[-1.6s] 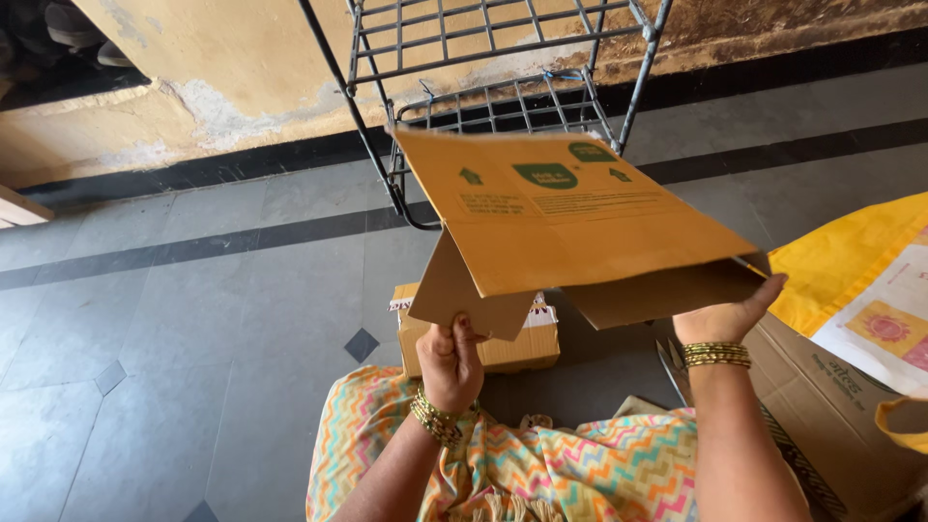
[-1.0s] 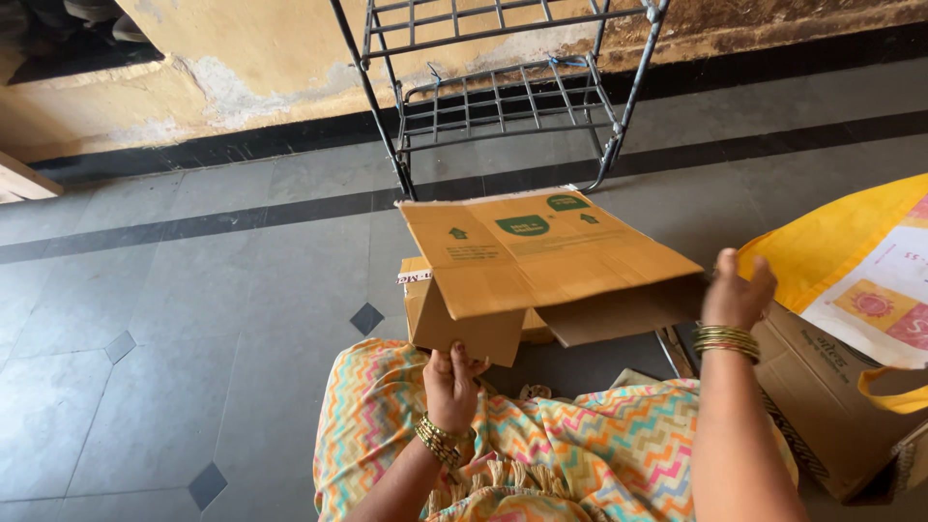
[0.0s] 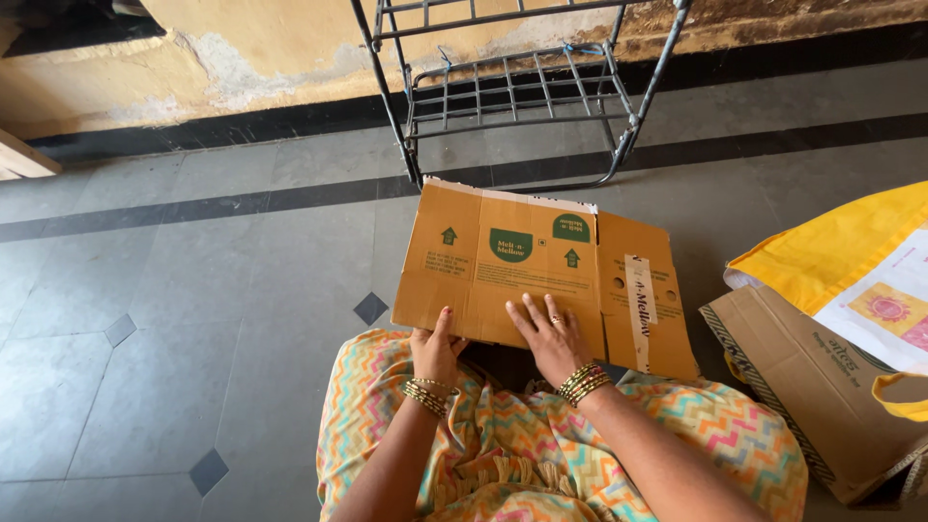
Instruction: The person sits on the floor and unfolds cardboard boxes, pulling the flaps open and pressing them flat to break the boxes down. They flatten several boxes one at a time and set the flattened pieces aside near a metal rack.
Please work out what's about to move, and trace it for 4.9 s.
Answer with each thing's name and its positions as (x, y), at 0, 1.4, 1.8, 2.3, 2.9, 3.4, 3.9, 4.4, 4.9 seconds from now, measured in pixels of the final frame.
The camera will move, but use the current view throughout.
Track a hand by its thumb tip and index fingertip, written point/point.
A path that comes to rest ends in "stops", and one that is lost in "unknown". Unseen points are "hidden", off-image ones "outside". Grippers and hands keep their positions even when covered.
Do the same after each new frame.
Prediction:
flattened brown cardboard box with green print: (539, 276) (556, 273) (555, 270) (547, 265) (502, 266) (493, 266) stops
left hand: (446, 312)/(448, 313) (528, 355)/(515, 378) (583, 300)/(569, 263) (586, 308)/(578, 271) (555, 323)/(569, 275) (492, 271)/(491, 255) (532, 296)/(515, 264) (544, 307)/(516, 261) (540, 368)/(511, 301)
right hand: (547, 338)/(509, 303) (678, 310)/(699, 292) (681, 306)/(696, 287) (693, 284)/(667, 261) (556, 294)/(565, 243) (518, 313)/(528, 266) (525, 318)/(522, 289) (568, 296)/(600, 280) (564, 291)/(579, 289)

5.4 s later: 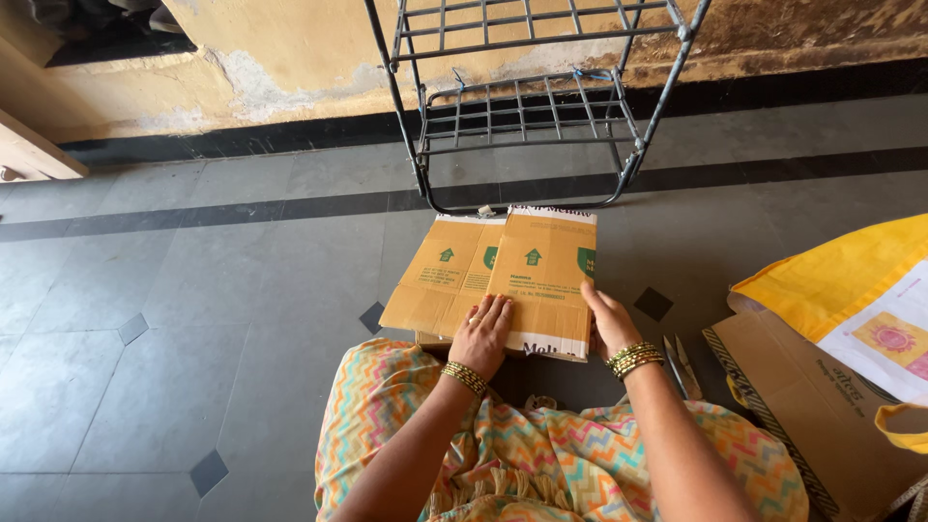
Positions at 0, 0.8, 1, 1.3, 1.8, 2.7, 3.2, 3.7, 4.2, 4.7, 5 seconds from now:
flattened brown cardboard box with green print: (497, 280) (490, 158) (503, 201) (508, 203) (499, 166) (531, 110) (530, 89) (523, 112) (515, 176) (543, 294) (548, 278)
left hand: (494, 332)/(507, 300) (460, 247)/(460, 242) (443, 249)/(443, 239) (448, 237)/(465, 233) (453, 200)/(462, 198) (503, 151)/(515, 169) (498, 129)/(508, 156) (499, 147)/(497, 152) (430, 195)/(438, 196) (468, 225)/(473, 231) (494, 230)/(479, 221)
right hand: (587, 285)/(573, 290) (631, 264)/(584, 274) (647, 258)/(600, 267) (660, 255)/(612, 262) (655, 248)/(610, 255) (644, 248)/(603, 259) (642, 247)/(603, 259) (639, 247)/(603, 259) (678, 247)/(642, 252) (640, 275)/(629, 266) (630, 270)/(634, 258)

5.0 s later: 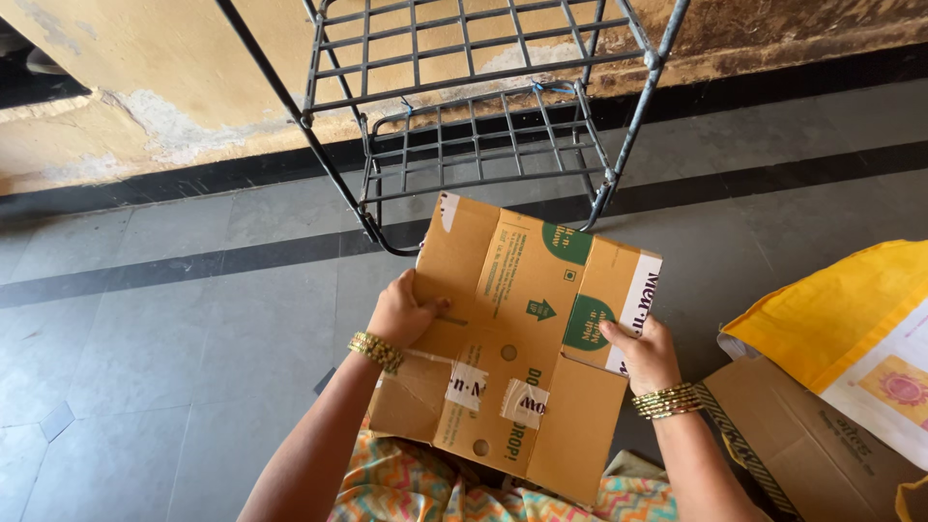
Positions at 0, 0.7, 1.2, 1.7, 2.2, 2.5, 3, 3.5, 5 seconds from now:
flattened brown cardboard box with green print: (515, 345) (540, 237) (512, 162) (504, 143) (492, 136) (488, 139) (490, 141) (495, 131) (536, 146)
left hand: (448, 300)/(431, 287) (459, 379)/(439, 340) (477, 386)/(457, 337) (478, 392)/(459, 343) (480, 391)/(460, 342) (480, 393)/(461, 343) (479, 393)/(460, 343) (479, 392)/(459, 343) (474, 384)/(452, 338)
right hand: (606, 326)/(608, 310) (623, 291)/(623, 279) (571, 219)/(567, 216) (561, 190)/(571, 190) (541, 191)/(555, 185) (537, 190)/(554, 182) (556, 187)/(559, 181) (559, 182)/(565, 187) (550, 399)/(570, 367)

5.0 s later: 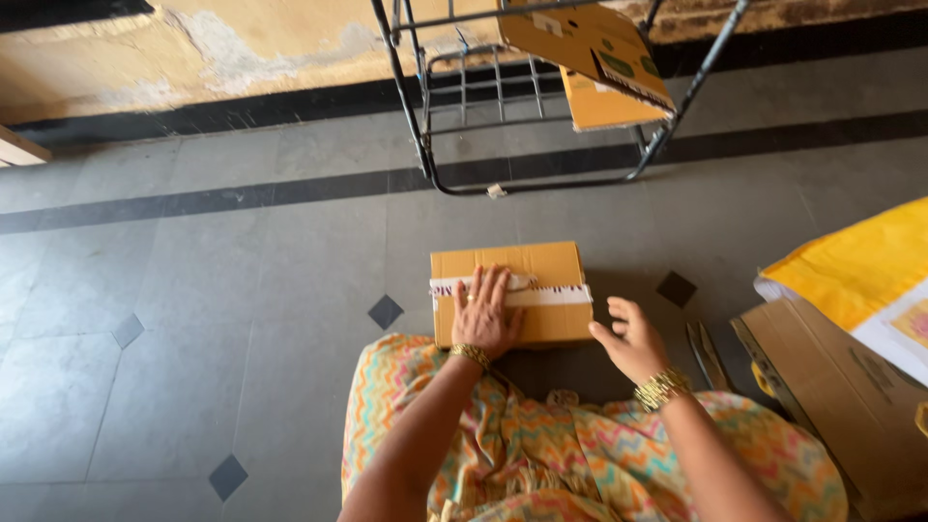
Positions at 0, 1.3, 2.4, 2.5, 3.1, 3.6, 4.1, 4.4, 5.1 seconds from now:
small brown cardboard box with white tape: (510, 294) (543, 283) (550, 300) (548, 300) (551, 305) (555, 302) (556, 299) stops
left hand: (522, 310)/(502, 268) (478, 327)/(486, 315) (536, 321)/(473, 277) (535, 322)/(473, 279) (517, 319)/(472, 277) (516, 319)/(475, 277) (518, 321)/(479, 277) (520, 320)/(480, 274) (523, 328)/(481, 274)
right hand: (593, 326)/(612, 300) (616, 318)/(616, 296) (592, 349)/(602, 305) (585, 346)/(597, 303) (582, 324)/(601, 262) (597, 300)/(630, 240) (592, 296)/(639, 234) (592, 296)/(641, 231) (595, 301)/(647, 230)

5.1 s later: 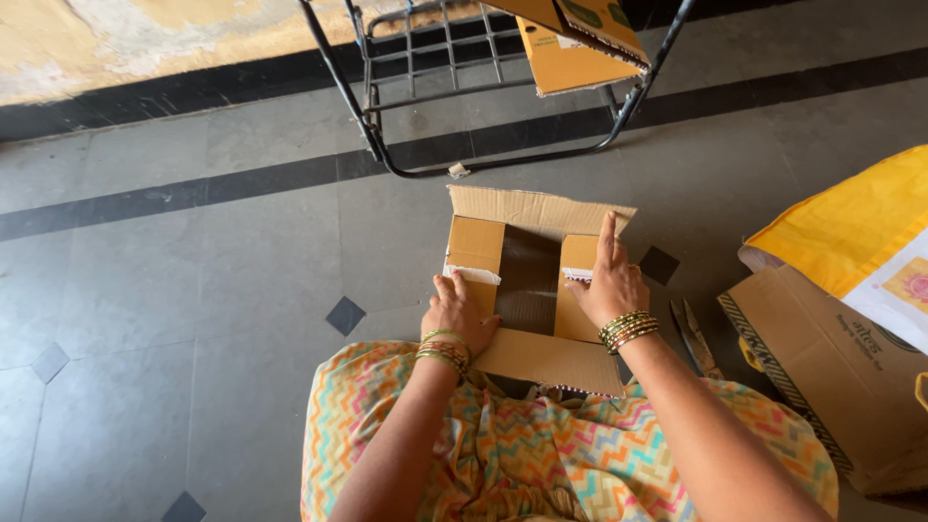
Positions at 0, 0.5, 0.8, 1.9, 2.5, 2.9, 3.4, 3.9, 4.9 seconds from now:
small brown cardboard box with white tape: (531, 286) (533, 284) (533, 282) (535, 283) (531, 276) (528, 263) (536, 261) stops
left hand: (497, 322)/(449, 268) (503, 329)/(449, 263) (494, 334)/(444, 246) (513, 329)/(455, 231) (485, 304)/(452, 222) (433, 290)/(439, 215) (408, 281)/(430, 232) (394, 280)/(414, 256) (396, 280)/(414, 255)
right hand: (570, 287)/(618, 210) (571, 282)/(620, 201) (575, 282)/(623, 198) (564, 295)/(624, 209) (573, 286)/(626, 208) (612, 270)/(613, 218) (669, 263)/(663, 270) (677, 257)/(671, 270) (662, 249)/(670, 258)

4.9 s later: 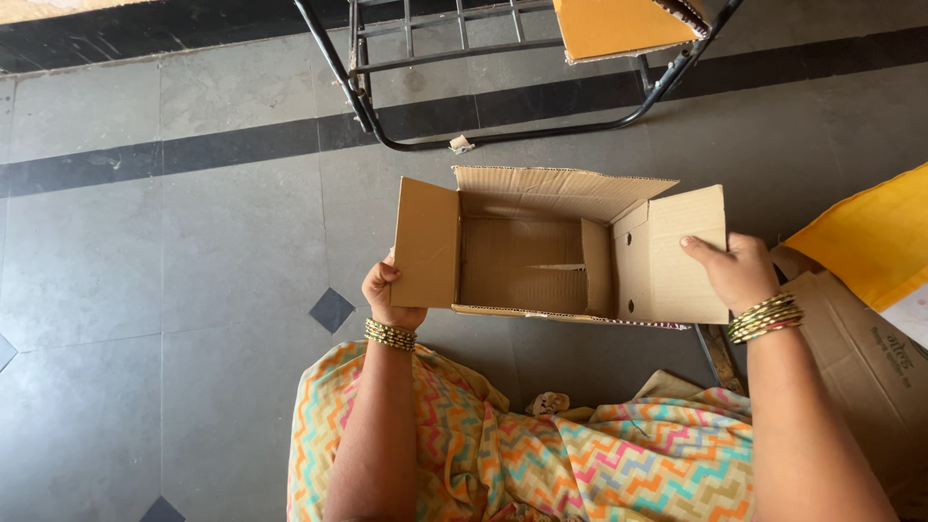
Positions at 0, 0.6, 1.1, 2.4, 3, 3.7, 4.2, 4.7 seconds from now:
small brown cardboard box with white tape: (552, 249) (551, 252) (552, 246) (533, 227) (538, 229) (533, 227) (536, 229) (539, 234)
left hand: (393, 269)/(414, 242) (425, 270)/(420, 267) (432, 265)/(427, 258) (421, 279)/(415, 252) (499, 238)/(494, 201) unknown
right hand: (687, 243)/(692, 252) (688, 234)/(714, 253) (695, 224)/(713, 243) (632, 293)/(614, 232) (622, 290)/(609, 235) (619, 280)/(607, 233) (598, 249)/(625, 200) (581, 231)/(623, 175)

